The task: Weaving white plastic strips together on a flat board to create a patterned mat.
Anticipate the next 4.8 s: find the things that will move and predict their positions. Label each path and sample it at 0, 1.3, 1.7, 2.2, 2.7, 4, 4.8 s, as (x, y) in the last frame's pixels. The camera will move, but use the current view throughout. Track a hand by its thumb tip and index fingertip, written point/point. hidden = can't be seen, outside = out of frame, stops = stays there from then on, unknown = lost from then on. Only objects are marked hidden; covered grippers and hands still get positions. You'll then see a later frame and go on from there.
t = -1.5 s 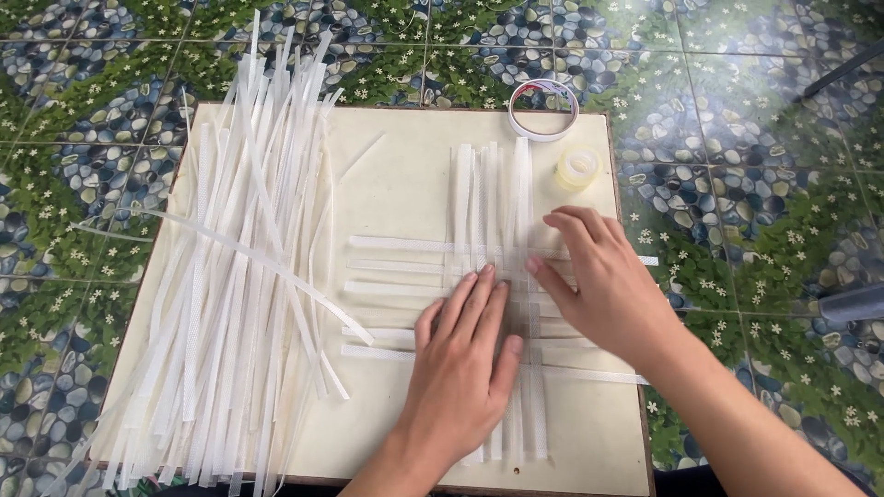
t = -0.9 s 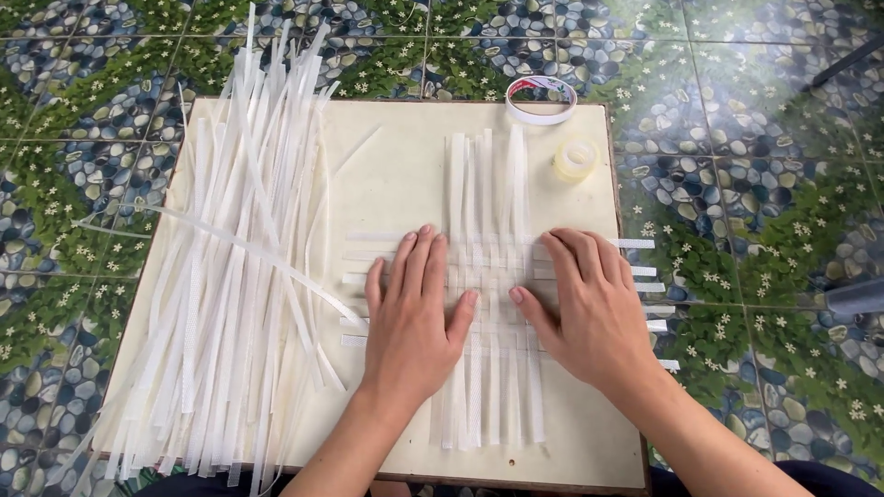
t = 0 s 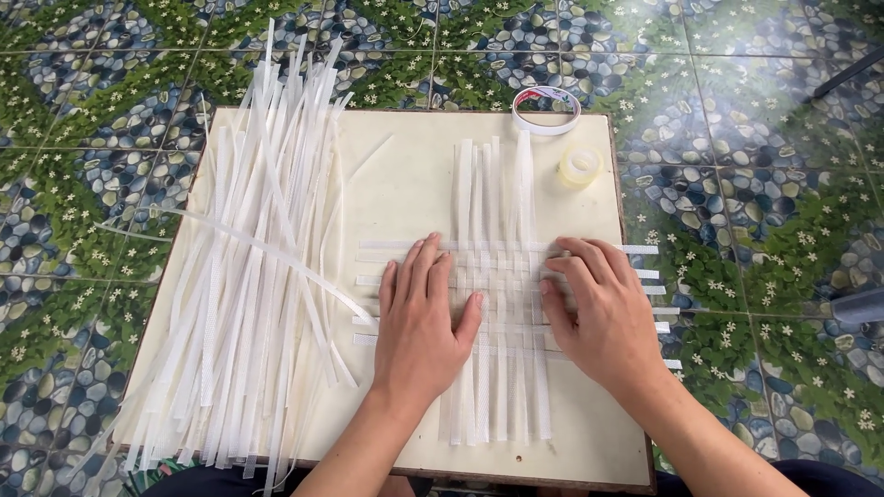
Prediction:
left hand: (480, 298)/(451, 261) (451, 297)/(450, 259) (432, 283)/(442, 252) (435, 298)/(446, 257) (437, 299)/(448, 265) (503, 355)/(519, 301) (514, 349)/(501, 293)
right hand: (546, 283)/(548, 266) (559, 291)/(547, 257) (558, 289)/(541, 258) (563, 307)/(543, 262) (563, 309)/(548, 267) (688, 231)/(687, 212) (647, 300)/(644, 313)

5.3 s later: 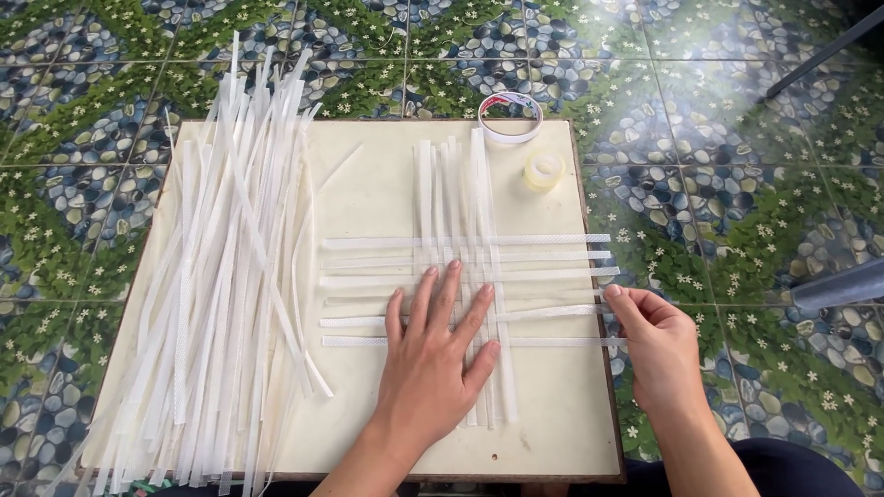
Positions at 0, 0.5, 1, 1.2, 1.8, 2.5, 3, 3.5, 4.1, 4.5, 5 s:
left hand: (493, 343)/(491, 288) (496, 339)/(493, 287) (495, 340)/(492, 288) (495, 341)/(493, 288) (497, 342)/(494, 289) (496, 341)/(506, 298) stops
right hand: (612, 289)/(606, 302) (613, 286)/(608, 301) (615, 285)/(609, 304) (614, 285)/(610, 306) (588, 289)/(586, 304) (568, 292)/(568, 296) (549, 295)/(550, 300) (550, 295)/(549, 298) (547, 291)/(544, 300) stops

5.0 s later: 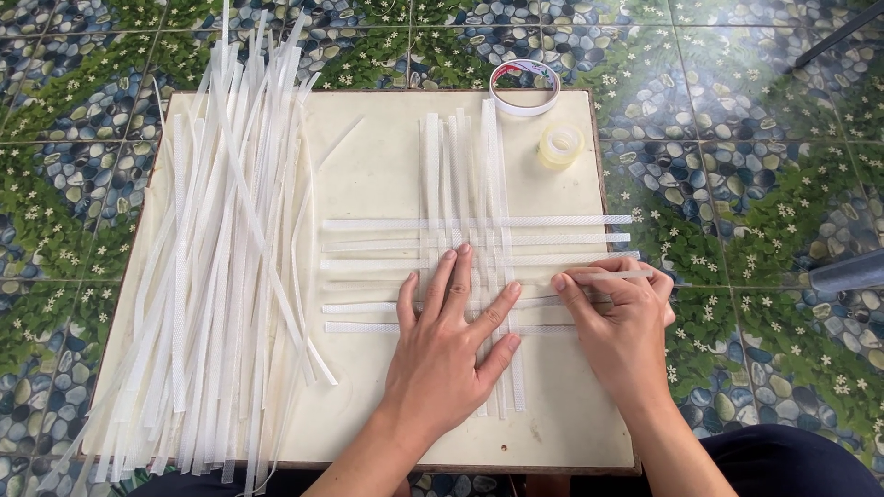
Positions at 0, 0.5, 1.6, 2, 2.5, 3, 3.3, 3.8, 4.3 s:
right hand: (557, 281)/(554, 288) (554, 282)/(553, 286) (640, 297)/(632, 307) (636, 299)/(635, 314) (626, 297)/(632, 320) (623, 298)/(630, 319) (642, 301)/(634, 323) (628, 328)/(628, 336) (623, 325)/(627, 336)

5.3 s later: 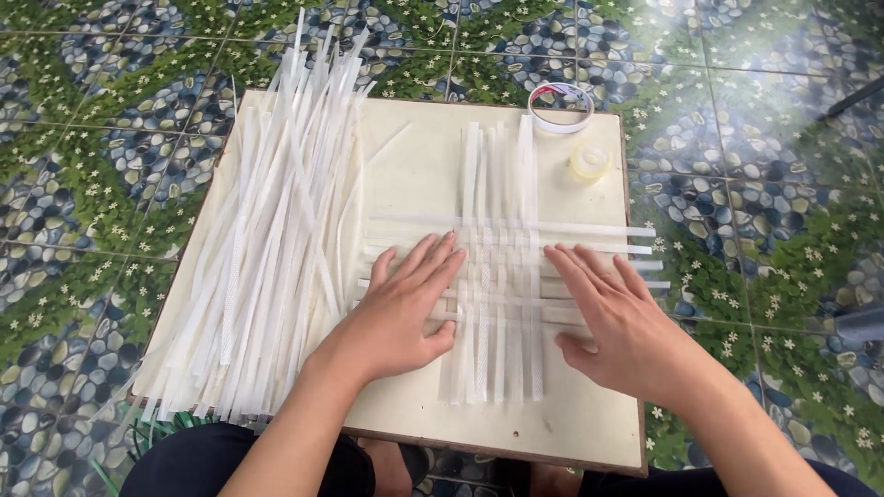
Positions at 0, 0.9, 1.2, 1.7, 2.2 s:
left hand: (449, 321)/(462, 253) (454, 324)/(462, 208) (458, 318)/(464, 219) (500, 299)/(464, 226) (480, 287)/(446, 219)
right hand: (561, 337)/(549, 249) (549, 332)/(553, 217) (547, 330)/(545, 233) (523, 293)/(537, 234) (570, 249)/(574, 217)

